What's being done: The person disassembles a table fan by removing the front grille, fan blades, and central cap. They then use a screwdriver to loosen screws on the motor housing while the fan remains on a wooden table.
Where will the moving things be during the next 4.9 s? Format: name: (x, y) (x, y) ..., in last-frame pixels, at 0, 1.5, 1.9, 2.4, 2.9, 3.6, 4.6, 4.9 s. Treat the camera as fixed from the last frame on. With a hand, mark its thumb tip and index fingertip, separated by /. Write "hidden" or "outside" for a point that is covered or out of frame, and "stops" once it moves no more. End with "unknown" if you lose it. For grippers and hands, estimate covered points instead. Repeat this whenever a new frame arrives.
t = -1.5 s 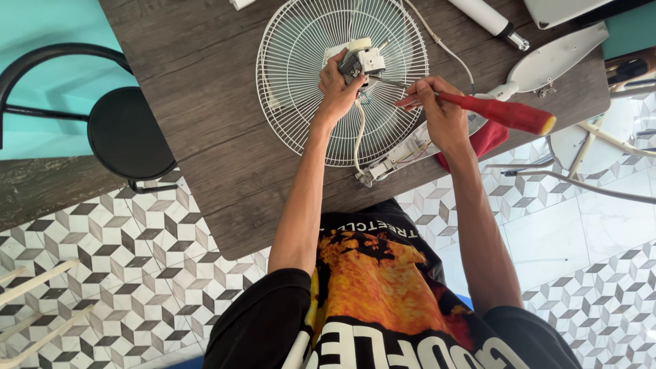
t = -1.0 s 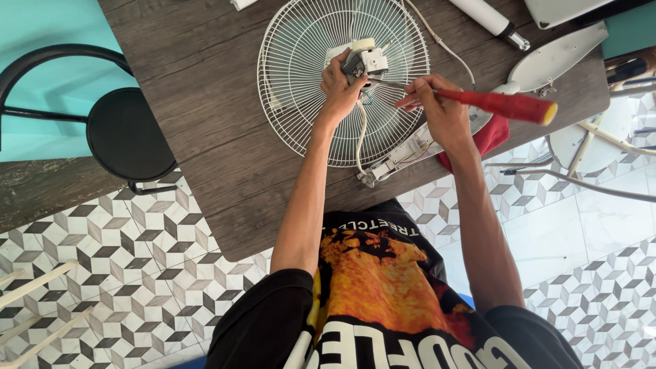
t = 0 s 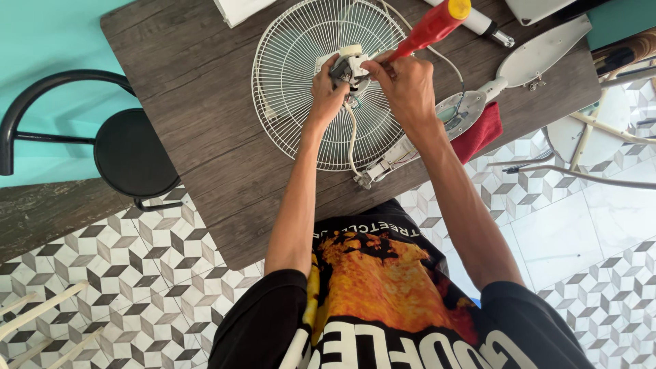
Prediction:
red screwdriver with yellow cap: (415, 39) (413, 29) (411, 40) (413, 53) (408, 44) (421, 58) (411, 57) (412, 59)
fan motor with white wire grille: (346, 74) (352, 97) (352, 97) (354, 64) stops
left hand: (348, 84)/(336, 57) (422, 52)/(415, 18) (420, 62)/(406, 30) (359, 72)/(343, 30) (355, 74)/(347, 47) (353, 75)/(343, 49) (350, 71)/(335, 48) (350, 74)/(335, 48)
right hand: (364, 64)/(372, 61) (407, 24)/(425, 2) (400, 43)/(430, 2) (410, 45)/(424, 16) (414, 17)/outside (417, 25)/(444, 9) (413, 33)/(438, 26) (412, 32)/(434, 7)

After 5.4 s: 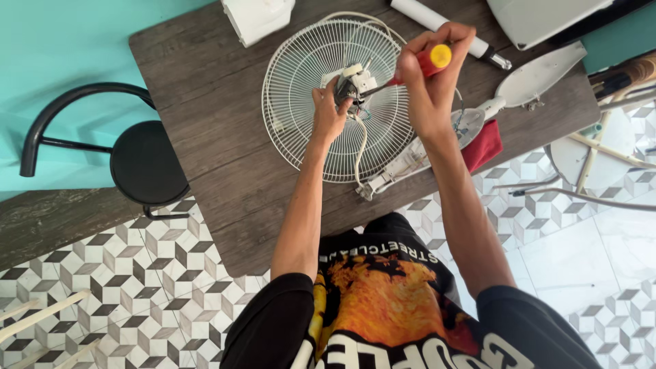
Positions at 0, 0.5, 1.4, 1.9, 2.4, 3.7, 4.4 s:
red screwdriver with yellow cap: (406, 74) (412, 79) (415, 77) (411, 73) (418, 71) (415, 87) (412, 78)
right hand: (408, 54)/(432, 36) (412, 54)/(435, 49) (417, 62)/(440, 45) (415, 59)/(430, 40) (430, 36)/(455, 32) (415, 87)/(440, 65) (414, 70)/(441, 58)

